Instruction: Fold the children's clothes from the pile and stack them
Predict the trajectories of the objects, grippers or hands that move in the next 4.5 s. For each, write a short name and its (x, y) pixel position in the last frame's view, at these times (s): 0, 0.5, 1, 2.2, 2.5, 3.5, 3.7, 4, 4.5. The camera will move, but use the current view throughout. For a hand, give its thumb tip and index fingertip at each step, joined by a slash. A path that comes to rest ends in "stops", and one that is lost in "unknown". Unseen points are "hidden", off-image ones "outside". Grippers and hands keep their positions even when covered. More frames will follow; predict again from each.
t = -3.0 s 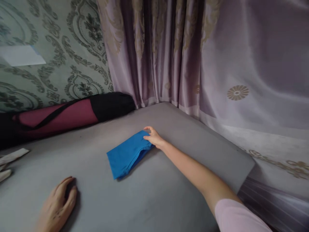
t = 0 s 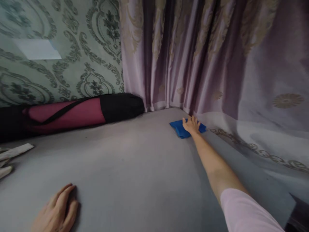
white child's shirt with colorful letters: hidden hidden hidden hidden outside (56, 171) (61, 195) (26, 230) (54, 211)

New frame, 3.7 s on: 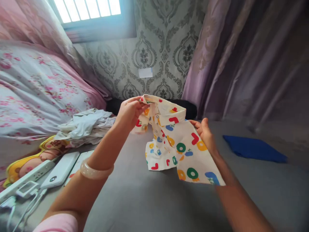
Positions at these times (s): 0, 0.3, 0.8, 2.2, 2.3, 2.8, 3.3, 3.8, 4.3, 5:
white child's shirt with colorful letters: (171, 139) (160, 145) (159, 148) (179, 117) (179, 114) (182, 153) (171, 179) (173, 191) (172, 178) (171, 171)
left hand: (144, 105)/(147, 98) (153, 120)/(151, 111) (141, 121)/(142, 115) (132, 79)/(136, 83) (130, 77)/(135, 80) (88, 103)/(101, 94) (113, 94)/(118, 99) (153, 141)/(153, 143) (150, 137)/(152, 136) (151, 134)/(146, 135)
right hand: (208, 119)/(188, 124) (184, 138)/(180, 132) (170, 144)/(167, 145) (235, 70)/(227, 71) (235, 69)/(226, 70) outside/(279, 88) (235, 98)/(225, 97) (188, 143)/(186, 144) (185, 139)/(183, 139) (188, 134)/(191, 139)

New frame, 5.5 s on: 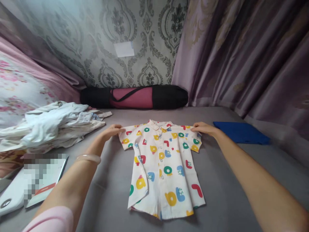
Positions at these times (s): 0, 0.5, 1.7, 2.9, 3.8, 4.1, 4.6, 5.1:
white child's shirt with colorful letters: (161, 164) (159, 165) (161, 165) (156, 156) (158, 164) (158, 165) (157, 162) (159, 164)
left hand: (127, 130)/(124, 132) (123, 130)/(123, 128) (147, 124)/(147, 124) (145, 129)/(144, 125) (176, 203)/(180, 185) (174, 199)/(174, 191) (213, 205)/(205, 197) (215, 206)/(211, 208)
right hand: (190, 131)/(193, 131) (196, 134)/(197, 134) (171, 128)/(170, 123) (205, 156)/(203, 159) (205, 188)/(200, 182) (207, 187)/(202, 189) (199, 135)/(202, 135) (201, 132)/(200, 131)

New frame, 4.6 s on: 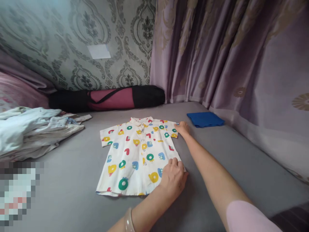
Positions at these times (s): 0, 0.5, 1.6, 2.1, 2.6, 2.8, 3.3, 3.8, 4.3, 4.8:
white child's shirt with colorful letters: (141, 152) (143, 153) (140, 153) (135, 158) (140, 154) (142, 152) (143, 152) (145, 151) (144, 151) (142, 152)
left hand: (187, 173)/(181, 169) (187, 173)/(185, 176) (210, 214)/(200, 182) (123, 200)/(132, 192) (97, 191)/(95, 189) (98, 189)/(98, 189) (96, 178)/(95, 177) (98, 185)/(103, 180) (103, 184)/(102, 181) (101, 185)/(103, 181)
right hand: (176, 125)/(178, 125) (177, 122)/(177, 121) (158, 151)/(154, 141) (170, 180)/(162, 172) (126, 162)/(123, 153) (126, 162)/(125, 153) (127, 163)/(125, 153) (125, 170)/(123, 156) (124, 176)/(118, 169) (123, 218)/(114, 191)

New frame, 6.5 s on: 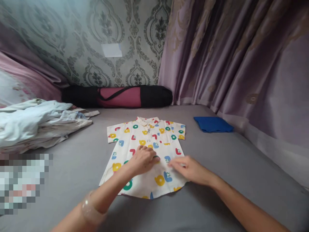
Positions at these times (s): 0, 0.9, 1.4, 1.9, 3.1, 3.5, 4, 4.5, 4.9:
left hand: (160, 158)/(157, 159) (188, 130)/(182, 129) (179, 122)/(179, 124) (154, 121)/(152, 120) (175, 176)/(176, 160) (177, 188)/(182, 170) (164, 178)/(168, 164) (152, 173)/(158, 163) (144, 168)/(151, 159)
right hand: (172, 162)/(168, 166) (189, 167)/(191, 173) (187, 169)/(188, 166) (181, 179)/(170, 170) (153, 132)/(156, 126) (151, 128)/(156, 122) (149, 127)/(150, 122) (156, 133)/(155, 126) (157, 146)/(157, 135)

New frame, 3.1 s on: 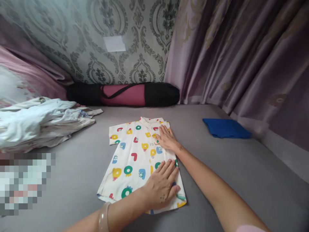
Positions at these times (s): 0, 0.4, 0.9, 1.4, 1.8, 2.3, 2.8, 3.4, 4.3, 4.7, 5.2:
white child's shirt with colorful letters: (142, 160) (143, 157) (143, 159) (142, 158) (142, 158) (142, 158) (145, 159) (146, 159) (155, 161) stops
left hand: (178, 188)/(180, 169) (181, 206)/(187, 183) (166, 192)/(171, 174) (153, 184)/(160, 172) (144, 178)/(152, 168) (141, 173)/(145, 164) (109, 165)/(107, 167) (111, 169)/(109, 175) (131, 176)/(134, 176) (140, 180)/(141, 177) (136, 179)/(140, 167)
right hand: (157, 135)/(160, 127) (155, 130)/(160, 123) (152, 129)/(154, 122) (159, 137)/(159, 128) (160, 152)/(160, 139) (160, 179)/(159, 158) (149, 161)/(153, 164) (105, 135)/(111, 130) (147, 126)/(147, 122) (155, 129)/(156, 124) (136, 127)/(138, 120)

